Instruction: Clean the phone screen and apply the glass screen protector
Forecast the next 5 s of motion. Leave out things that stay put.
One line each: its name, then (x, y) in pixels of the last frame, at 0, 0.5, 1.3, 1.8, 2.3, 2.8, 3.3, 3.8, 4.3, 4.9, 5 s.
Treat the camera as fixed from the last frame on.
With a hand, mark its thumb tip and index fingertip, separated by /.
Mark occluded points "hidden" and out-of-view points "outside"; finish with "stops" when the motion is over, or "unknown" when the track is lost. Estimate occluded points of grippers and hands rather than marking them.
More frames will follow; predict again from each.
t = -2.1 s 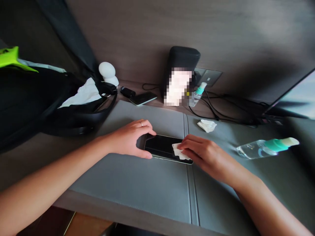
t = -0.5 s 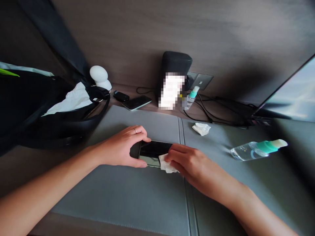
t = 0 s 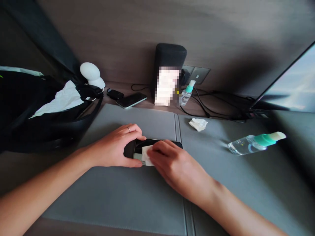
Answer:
white cleaning tissue: (148, 155) (157, 164) (141, 154) (149, 160) (157, 155) (163, 150) (166, 149) (173, 156) (177, 157) (171, 153) (179, 149)
right hand: (154, 159)/(150, 162) (165, 163)/(158, 170) (146, 161)/(145, 163) (153, 159)/(151, 164) (157, 152)/(153, 155) (163, 146)/(160, 149) (167, 148)/(163, 150) (174, 151)/(172, 156) (171, 151)/(169, 157) (173, 149)/(169, 152) (180, 145)/(174, 147)

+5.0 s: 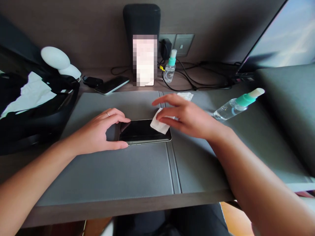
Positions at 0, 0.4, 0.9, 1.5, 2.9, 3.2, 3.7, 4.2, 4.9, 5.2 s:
white cleaning tissue: (160, 123) (161, 122) (155, 131) (148, 136) (157, 129) (140, 130) (143, 127) (139, 128) (161, 125) (170, 123)
left hand: (126, 143)/(128, 123) (127, 143)/(129, 124) (127, 144)/(129, 123) (126, 143)/(128, 123) (126, 142)/(128, 123) (126, 142)/(128, 123) (126, 142)/(127, 124) (126, 143)/(126, 117) (125, 143)/(128, 119) (126, 142)/(130, 121)
right hand: (161, 118)/(157, 122) (159, 119)/(159, 121) (152, 125)/(154, 130) (137, 133)/(148, 137) (153, 126)/(157, 132) (136, 127)/(139, 133) (139, 126)/(142, 131) (137, 125)/(139, 131) (158, 125)/(161, 129) (167, 122)/(166, 127)

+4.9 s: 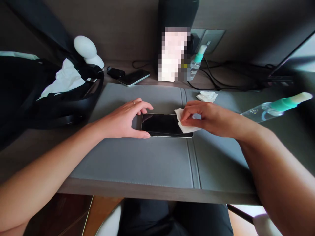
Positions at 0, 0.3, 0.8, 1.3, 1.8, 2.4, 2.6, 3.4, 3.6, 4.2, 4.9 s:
white cleaning tissue: (186, 121) (194, 121) (192, 124) (181, 121) (173, 122) (176, 121) (181, 119) (178, 122) (181, 121) (178, 118) (181, 123)
right hand: (183, 121)/(185, 126) (192, 120)/(190, 124) (187, 124)/(187, 129) (181, 120)/(178, 125) (179, 139)/(171, 126) (178, 142)/(171, 126) (177, 141)/(175, 130) (175, 143)/(176, 132) (175, 142)/(177, 133) (173, 128)/(175, 130) (180, 120)/(183, 131)

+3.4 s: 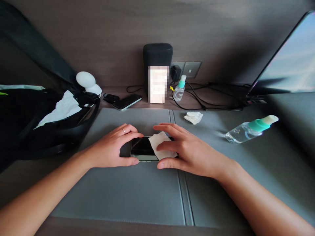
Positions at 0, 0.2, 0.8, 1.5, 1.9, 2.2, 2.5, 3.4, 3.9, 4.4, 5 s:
white cleaning tissue: (162, 146) (165, 145) (162, 141) (166, 146) (164, 146) (156, 147) (160, 148) (135, 151) (133, 151) (135, 155) (178, 159)
left hand: (136, 159)/(143, 138) (136, 159)/(143, 138) (136, 159)/(143, 138) (136, 159)/(142, 138) (136, 159)/(144, 136) (136, 164)/(142, 137) (137, 162)/(142, 138) (136, 168)/(144, 133) (134, 175)/(142, 129) (135, 174)/(142, 130) (137, 161)/(143, 137)
right hand: (159, 170)/(162, 156) (158, 169)/(163, 157) (157, 153)/(161, 153) (163, 144)/(168, 155) (160, 150)/(156, 152) (156, 151)/(155, 155) (157, 154)/(155, 156) (129, 183)/(132, 156) (129, 171)/(135, 161) (131, 171)/(134, 166) (177, 167)/(171, 163)

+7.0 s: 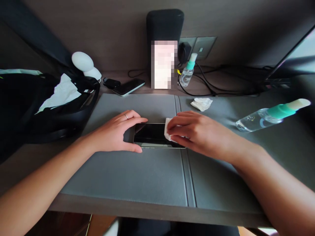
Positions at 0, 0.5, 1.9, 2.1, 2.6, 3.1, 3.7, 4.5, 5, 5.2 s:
white cleaning tissue: (170, 130) (174, 134) (195, 123) stops
left hand: (142, 148)/(147, 122) (142, 149)/(147, 124) (140, 146)/(146, 125) (140, 146)/(146, 125) (140, 146)/(145, 124) (140, 151)/(146, 120) (138, 150)/(144, 110) stops
right hand: (172, 135)/(171, 142) (173, 139)/(174, 147) (206, 231)/(175, 206) unknown

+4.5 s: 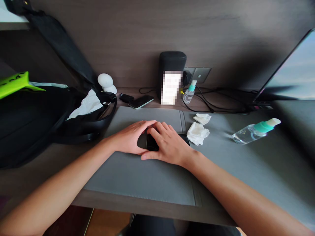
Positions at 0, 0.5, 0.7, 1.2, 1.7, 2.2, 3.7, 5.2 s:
white cleaning tissue: (197, 134) (197, 134) (197, 134) (197, 134) (197, 134) (197, 134) (193, 138) (165, 146)
clear glass screen protector: (154, 142) (154, 142) (154, 142) (154, 142) (158, 139) (167, 128) (164, 124) (164, 124)
left hand: (151, 154)/(157, 122) (150, 154)/(157, 122) (150, 154)/(156, 122) (150, 155)/(157, 122) (151, 149)/(157, 122) (147, 124)/(150, 124) (149, 130)/(151, 128) (160, 144)/(161, 144)
right hand: (140, 161)/(148, 134) (140, 161)/(148, 134) (141, 161)/(147, 134) (141, 162)/(148, 134) (148, 156)/(152, 129) (190, 128)/(183, 130) (193, 135)/(194, 140) (163, 154)/(164, 140)

